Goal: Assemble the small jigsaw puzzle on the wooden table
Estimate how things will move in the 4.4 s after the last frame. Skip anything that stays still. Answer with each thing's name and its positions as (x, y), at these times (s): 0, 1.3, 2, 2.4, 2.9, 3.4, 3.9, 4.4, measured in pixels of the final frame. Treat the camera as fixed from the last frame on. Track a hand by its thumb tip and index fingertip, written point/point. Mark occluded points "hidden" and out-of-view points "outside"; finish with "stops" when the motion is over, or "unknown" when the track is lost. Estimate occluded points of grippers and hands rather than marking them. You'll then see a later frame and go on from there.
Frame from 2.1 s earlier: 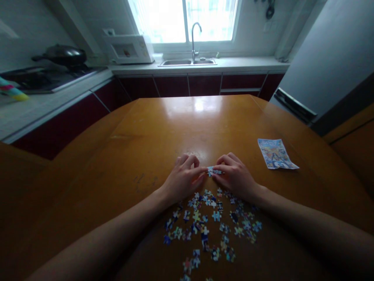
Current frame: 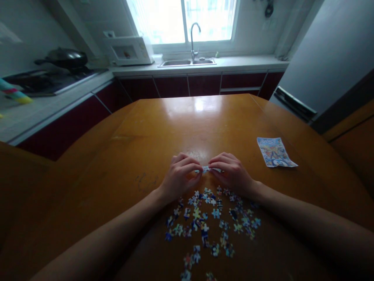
blue and white jigsaw piece: (209, 194) (209, 194) (209, 194) (209, 194) (209, 194) (209, 194) (215, 163) (209, 169)
left hand: (202, 173)/(203, 172) (199, 173)/(201, 175) (193, 172)/(202, 173) (191, 173)/(203, 172) (191, 170)/(201, 167) (193, 169)/(202, 167) (202, 168)/(205, 164) (209, 177)/(206, 170)
right hand: (211, 170)/(208, 172) (211, 175)/(205, 176) (212, 174)/(200, 172) (216, 174)/(205, 174) (208, 203)/(204, 198) (210, 190)/(210, 193) (216, 163)/(216, 156) (209, 172)/(210, 158)

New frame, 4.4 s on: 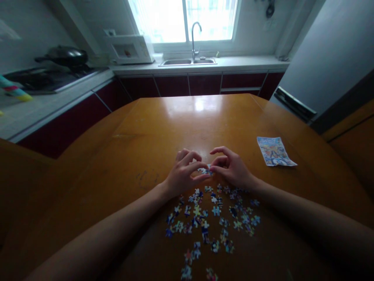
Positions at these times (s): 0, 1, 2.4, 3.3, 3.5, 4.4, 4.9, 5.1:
left hand: (210, 176)/(207, 168) (207, 170)/(210, 165) (203, 173)/(206, 173) (206, 168)/(203, 164) (210, 175)/(203, 169) (204, 172)/(204, 174) (203, 175)/(208, 173) (201, 175)/(208, 173)
right hand: (210, 170)/(211, 156) (211, 170)/(208, 164) (214, 170)/(211, 173) (213, 167)/(212, 166) (211, 173)/(210, 175) (213, 171)/(212, 176) (215, 172)/(210, 175) (220, 164)/(215, 168)

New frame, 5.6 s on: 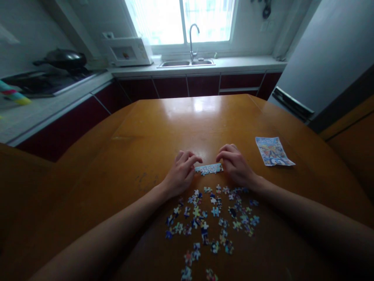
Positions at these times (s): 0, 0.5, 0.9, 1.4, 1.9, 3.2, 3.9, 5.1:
left hand: (196, 169)/(205, 166) (188, 162)/(195, 160) (188, 164)/(196, 161) (188, 163)/(196, 161) (189, 163)/(196, 161) (208, 226)/(216, 238) (217, 231)/(217, 236) (221, 225)/(216, 230)
right hand: (221, 160)/(215, 167) (232, 150)/(226, 154) stops

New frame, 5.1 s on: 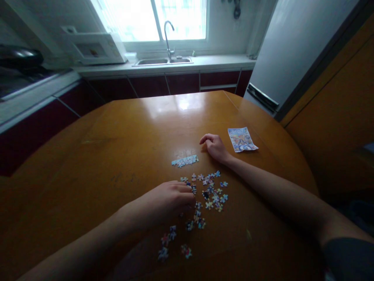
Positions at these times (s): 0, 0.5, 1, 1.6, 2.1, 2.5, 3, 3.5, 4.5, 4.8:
blue patterned jigsaw piece: hidden (194, 207) (186, 170) (178, 160) (175, 163) (175, 167) stops
left hand: (192, 208)/(188, 213) (195, 210)/(197, 211) (185, 171)/(187, 172) (178, 163)/(179, 159) (174, 167)/(176, 168) (173, 169)/(176, 171) (171, 169)/(175, 170) (166, 170)/(177, 169) (164, 168)/(177, 167) (163, 168)/(176, 163)
right hand: (207, 142)/(201, 145) (207, 143)/(200, 145) (216, 164)/(214, 165) (209, 170)/(209, 172) (177, 160)/(178, 162) (196, 146)/(195, 149) (194, 148)/(193, 151) (195, 151)/(190, 153) (198, 148)/(192, 150) (198, 147)/(192, 149)

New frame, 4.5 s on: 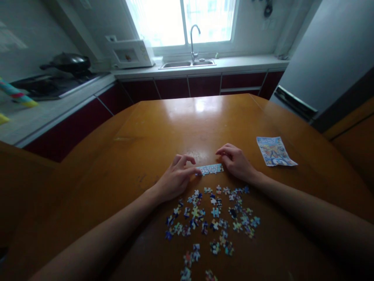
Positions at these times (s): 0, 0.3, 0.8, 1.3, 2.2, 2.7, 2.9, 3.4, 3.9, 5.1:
left hand: (187, 173)/(200, 174) (186, 173)/(199, 170) (183, 169)/(197, 163) (185, 168)/(196, 162) (186, 169)/(197, 165) (190, 169)/(197, 166) (190, 168)/(197, 166) (191, 168)/(197, 166) stops
right hand: (223, 155)/(217, 156) (223, 154)/(217, 155) (225, 151)/(219, 150) (230, 153)/(226, 151) (241, 181)/(236, 181) (220, 207)/(218, 210) (216, 213)/(217, 214) (219, 206)/(214, 207) (219, 210)/(218, 211) (222, 208)/(219, 210)

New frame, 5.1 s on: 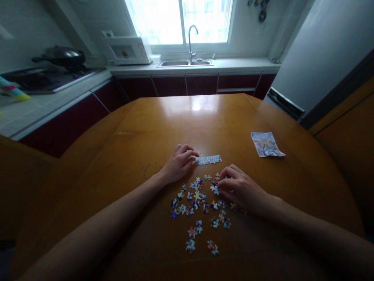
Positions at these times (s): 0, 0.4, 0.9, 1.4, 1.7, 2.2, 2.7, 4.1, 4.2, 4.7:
light blue jigsaw piece: (219, 188) (216, 164) (209, 164) stops
left hand: (194, 159)/(199, 158) (196, 164)/(205, 161) (198, 168)/(207, 164) (200, 172)/(209, 166) (200, 171)/(209, 166) (200, 171)/(209, 165) (200, 172)/(209, 165) (198, 164)/(205, 162) stops
right hand: (220, 190)/(218, 193) (219, 167)/(217, 168) (213, 165)/(212, 167) (212, 166)/(212, 168) (213, 165)/(212, 165) (213, 166)/(211, 168) (213, 164)/(211, 167) (245, 182)/(242, 187) (250, 192)/(247, 198) (257, 201)/(254, 207)

